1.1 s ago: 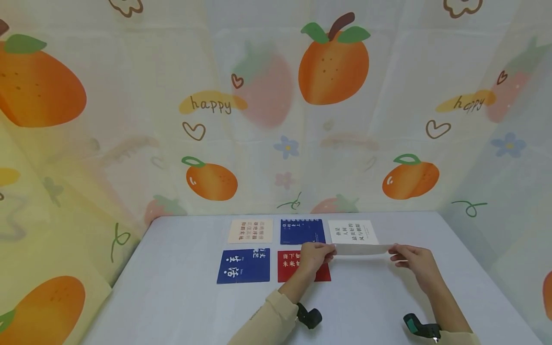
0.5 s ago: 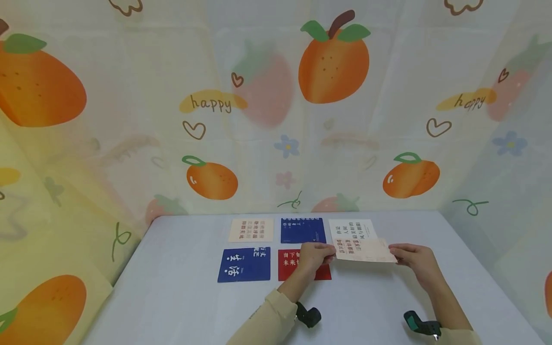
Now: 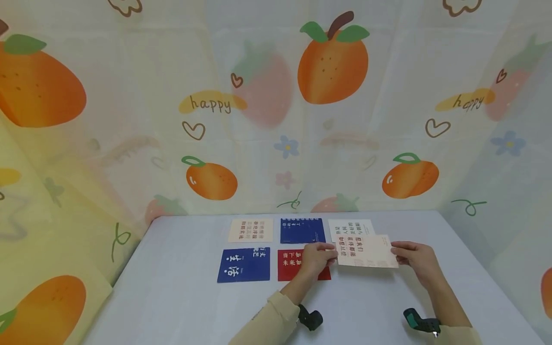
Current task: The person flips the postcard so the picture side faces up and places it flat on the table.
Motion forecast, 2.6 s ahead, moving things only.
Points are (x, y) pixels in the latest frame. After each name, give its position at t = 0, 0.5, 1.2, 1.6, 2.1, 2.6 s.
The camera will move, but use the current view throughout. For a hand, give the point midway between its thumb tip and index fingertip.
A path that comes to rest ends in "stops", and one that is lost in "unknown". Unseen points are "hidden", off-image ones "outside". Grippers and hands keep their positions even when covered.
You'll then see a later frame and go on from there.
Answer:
cream postcard with red characters: (367, 251) (364, 252) (363, 255) (363, 258) (363, 260) (362, 262)
left hand: (331, 249) (331, 251) (331, 255) (332, 259) (332, 262) (332, 265)
right hand: (384, 246) (383, 250) (382, 252) (383, 255) (382, 259) (382, 261)

